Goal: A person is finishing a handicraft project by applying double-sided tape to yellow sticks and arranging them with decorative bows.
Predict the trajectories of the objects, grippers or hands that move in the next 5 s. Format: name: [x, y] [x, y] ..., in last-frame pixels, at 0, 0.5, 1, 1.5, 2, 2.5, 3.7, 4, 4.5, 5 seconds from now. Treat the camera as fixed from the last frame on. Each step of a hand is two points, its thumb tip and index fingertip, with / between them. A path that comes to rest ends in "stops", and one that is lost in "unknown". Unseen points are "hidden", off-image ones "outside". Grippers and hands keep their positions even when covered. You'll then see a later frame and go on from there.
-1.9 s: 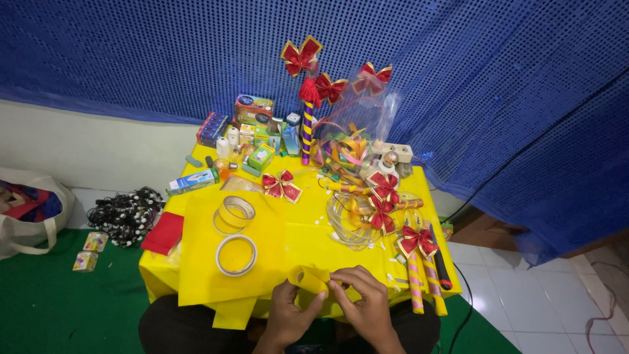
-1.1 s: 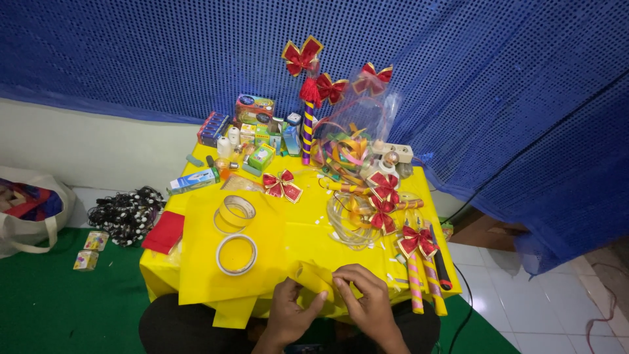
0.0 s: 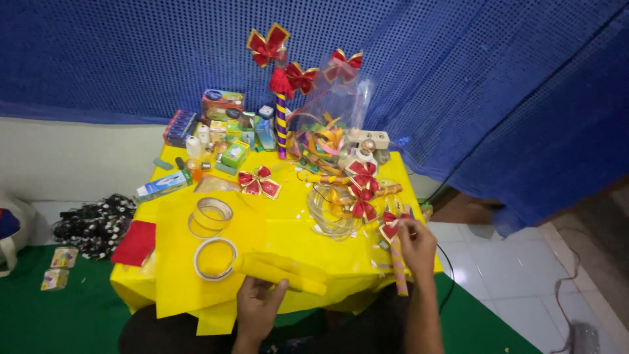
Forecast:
yellow fabric-wrapped stick: [281, 273] [280, 270] [286, 270] [288, 266] [289, 265] [290, 271] [296, 247] [297, 241] [308, 256] [282, 233]
left hand: [286, 282]/[278, 272] [282, 278]/[272, 258] [279, 265]/[270, 243] [282, 258]/[272, 238] [287, 268]/[277, 238] [289, 271]/[289, 253] [297, 248]/[298, 232] [283, 231]/[287, 216] [317, 261]/[320, 246] [246, 234]/[246, 225]
right hand: [402, 224]/[398, 223] [418, 232]/[416, 230] [320, 272]/[310, 262] [308, 291]/[306, 260] [310, 288]/[307, 260] [310, 294]/[326, 281] [311, 275]/[311, 257] [310, 259]/[312, 246] [313, 259]/[313, 241] [320, 251]/[318, 242]

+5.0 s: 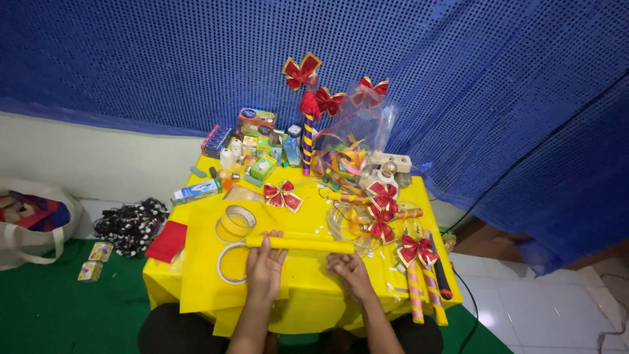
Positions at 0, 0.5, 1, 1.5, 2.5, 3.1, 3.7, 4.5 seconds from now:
yellow fabric-wrapped stick: [300, 244] [340, 246] [334, 268] [331, 274] [327, 287] stops
left hand: [266, 241]/[266, 233] [310, 262]/[296, 235] [325, 275]/[332, 256] [327, 288]/[334, 265] [329, 298]/[332, 300] [327, 297]/[338, 290] [326, 296]/[338, 285] [328, 298]/[336, 276]
right hand: [335, 265]/[334, 256] [352, 255]/[353, 243] [345, 275]/[350, 260] [341, 278]/[352, 262] [336, 280]/[344, 273] [340, 279]/[349, 271] [340, 283]/[341, 276] [347, 285]/[340, 285]

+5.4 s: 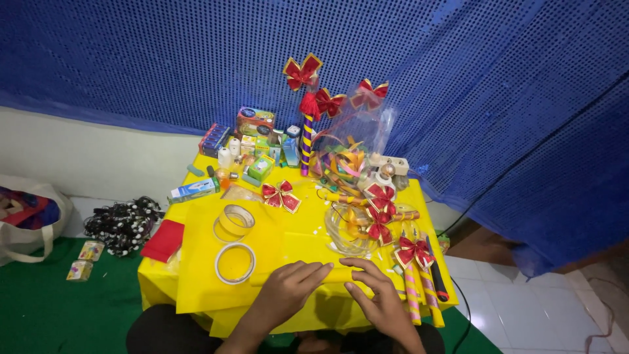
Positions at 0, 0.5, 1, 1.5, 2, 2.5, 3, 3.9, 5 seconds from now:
yellow fabric-wrapped stick: [310, 277] [306, 270] [302, 270] [315, 274] [318, 294] [301, 235] [317, 238] [326, 287] [324, 258]
left hand: [309, 279]/[329, 266] [307, 271]/[328, 259] [312, 271]/[327, 259] [317, 282]/[328, 263] [322, 303]/[336, 296] [290, 219]/[296, 209] [307, 243]/[302, 231] [326, 266]/[329, 262] [316, 234]/[309, 231]
right hand: [346, 283]/[346, 285] [346, 270]/[337, 271] [342, 278]/[345, 271] [342, 282]/[343, 273] [343, 301]/[348, 289] [325, 271]/[328, 245] [341, 256]/[340, 243] [330, 284]/[321, 274] [322, 264]/[314, 260]

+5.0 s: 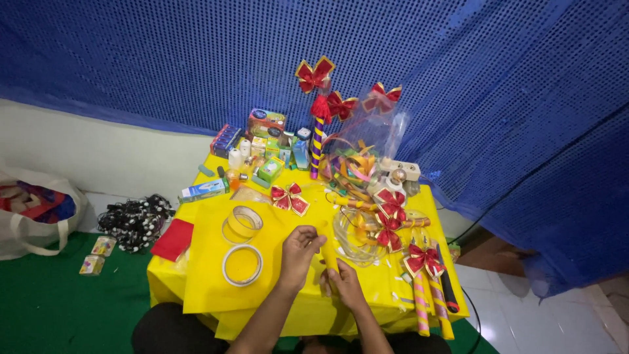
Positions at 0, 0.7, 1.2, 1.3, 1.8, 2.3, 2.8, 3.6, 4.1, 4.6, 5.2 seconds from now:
left hand: [324, 237]/[316, 233] [332, 245]/[329, 232] [332, 243]/[328, 225] [332, 242]/[329, 223] [328, 238]/[323, 231] [319, 236]/[321, 232] [319, 238]/[317, 238] [318, 246]/[308, 251] [321, 251]/[317, 244] [323, 253]/[315, 250] [323, 249]/[311, 248]
right hand: [329, 267]/[321, 264] [333, 263]/[330, 275] [330, 265]/[329, 277] [330, 265]/[329, 279] [328, 267]/[321, 269] [327, 268]/[320, 271] [328, 271]/[321, 273] [323, 275]/[328, 289] stops

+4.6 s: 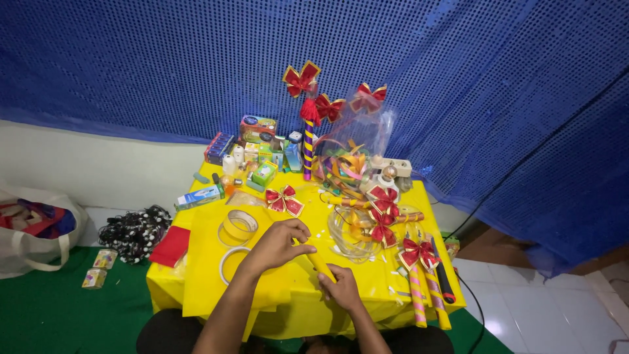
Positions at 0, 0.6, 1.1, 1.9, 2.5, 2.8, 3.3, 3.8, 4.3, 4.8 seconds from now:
yellow fabric-wrapped stick: [318, 263] [318, 263] [324, 265] [321, 264] [321, 270] [325, 276] [321, 266] [292, 237] stops
left hand: [316, 250]/[308, 248] [316, 246]/[305, 246] [320, 256]/[315, 249] [311, 255]/[306, 238] [323, 279]/[321, 254] [324, 281]/[327, 267] [322, 272]/[324, 261] [296, 242]/[301, 235] stops
right hand: [318, 273]/[324, 286] [317, 273]/[322, 283] [322, 273]/[320, 272] [320, 273]/[323, 273] [313, 274]/[313, 259] [315, 279]/[313, 269] [315, 275]/[319, 271] [344, 230]/[344, 225] [335, 197]/[334, 192] [328, 199]/[331, 197]

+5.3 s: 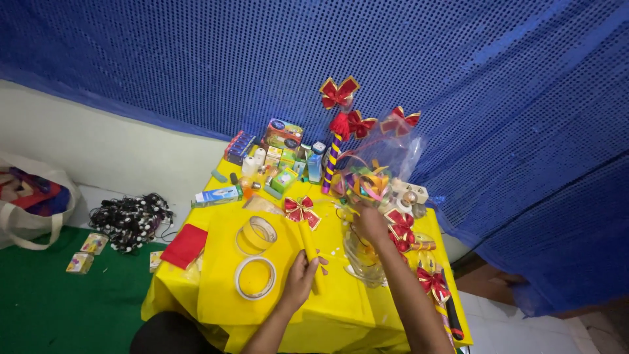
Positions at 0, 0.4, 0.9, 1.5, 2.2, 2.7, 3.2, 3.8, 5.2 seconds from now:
yellow fabric-wrapped stick: [311, 254] [312, 255] [326, 262] [333, 264] [331, 264] [329, 262] [327, 261] [326, 262] [347, 253]
small green piece: hidden [380, 208] [380, 230] [352, 242] [348, 244] [344, 239] [343, 239] [341, 238] [388, 240]
left hand: [317, 258]/[320, 255] [318, 258]/[320, 254] [330, 271]/[332, 259] [333, 274]/[335, 259] [333, 272]/[334, 258] [332, 271]/[331, 255] [330, 271]/[330, 255] [329, 270]/[331, 254] [328, 271]/[325, 259]
right hand: [356, 215]/[350, 206] [375, 211]/[375, 205] [384, 234]/[378, 224] [356, 244]/[349, 234] [350, 247]/[345, 237] [333, 257]/[348, 227] [330, 254]/[341, 230] [330, 253]/[337, 232] [373, 248]/[388, 227]

